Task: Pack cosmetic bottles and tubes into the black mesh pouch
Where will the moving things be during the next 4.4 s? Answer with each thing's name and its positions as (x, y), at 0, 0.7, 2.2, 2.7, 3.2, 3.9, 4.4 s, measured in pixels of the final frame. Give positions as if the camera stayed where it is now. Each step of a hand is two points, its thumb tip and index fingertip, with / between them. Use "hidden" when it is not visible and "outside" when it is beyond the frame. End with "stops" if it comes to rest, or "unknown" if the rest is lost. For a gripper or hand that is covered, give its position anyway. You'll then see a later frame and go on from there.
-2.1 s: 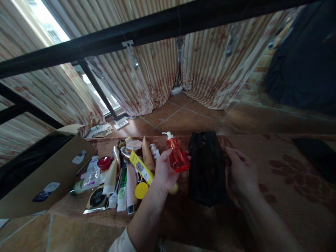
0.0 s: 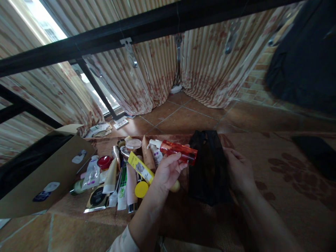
red pump bottle: (176, 151) (177, 152) (180, 156) (180, 154) (180, 152) (174, 143) (172, 144)
left hand: (181, 154)/(182, 148) (186, 162)/(183, 146) (188, 161)/(184, 154) unknown

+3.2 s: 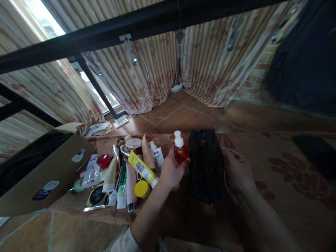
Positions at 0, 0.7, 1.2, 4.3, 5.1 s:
red pump bottle: (181, 150) (174, 142) (172, 143) (161, 146) (160, 148)
left hand: (190, 159)/(182, 152) (179, 153)/(170, 144) (175, 150)/(166, 142) (167, 145)/(161, 142) (167, 145)/(156, 135)

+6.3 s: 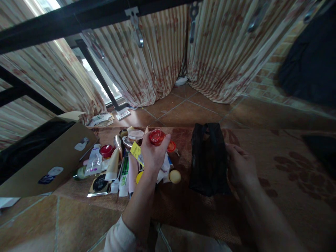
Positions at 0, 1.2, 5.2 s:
red pump bottle: (160, 139) (162, 128) (168, 146)
left hand: (168, 136)/(160, 134) (154, 137)/(162, 132) (160, 133)/(172, 135)

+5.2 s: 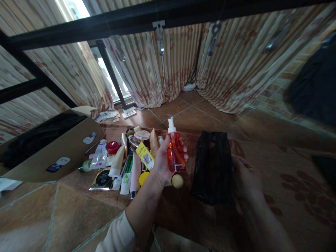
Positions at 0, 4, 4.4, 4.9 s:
left hand: (169, 136)/(180, 139) (170, 136)/(180, 139) (171, 136)/(181, 139) (174, 141)/(183, 140)

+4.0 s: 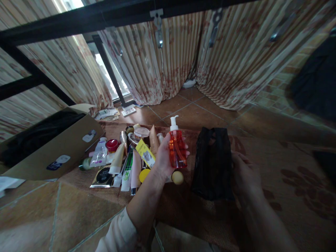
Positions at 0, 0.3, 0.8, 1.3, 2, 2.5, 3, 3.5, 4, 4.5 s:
red pump bottle: (177, 146) (177, 146) (179, 146) (182, 146) (204, 145) (209, 157) (215, 157) (209, 166) (208, 161) (208, 161)
black mesh pouch: (213, 164) (213, 164) (213, 164) (213, 164) (217, 167) (224, 168) (215, 165) (211, 170) (219, 170) (219, 171)
left hand: (170, 133)/(180, 135) (170, 133)/(181, 136) (173, 137)/(183, 136) (181, 139)/(182, 140) (198, 139)/(197, 131) (211, 151)/(204, 136) (212, 151)/(205, 136) (216, 163)/(211, 163) (193, 146)/(187, 136) (215, 170)/(203, 146)

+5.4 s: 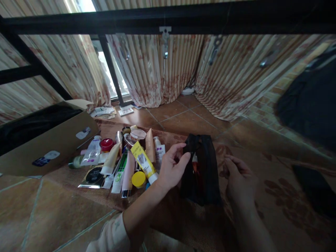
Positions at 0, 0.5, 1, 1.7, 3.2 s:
left hand: (189, 154)/(187, 147) (186, 152)/(184, 146) (191, 155)/(186, 148) (159, 138)/(159, 134) (169, 146)/(173, 142)
right hand: (226, 159)/(225, 157) (248, 162)/(243, 161) (251, 171)/(241, 169) (221, 172)/(219, 171) (214, 166)/(213, 166)

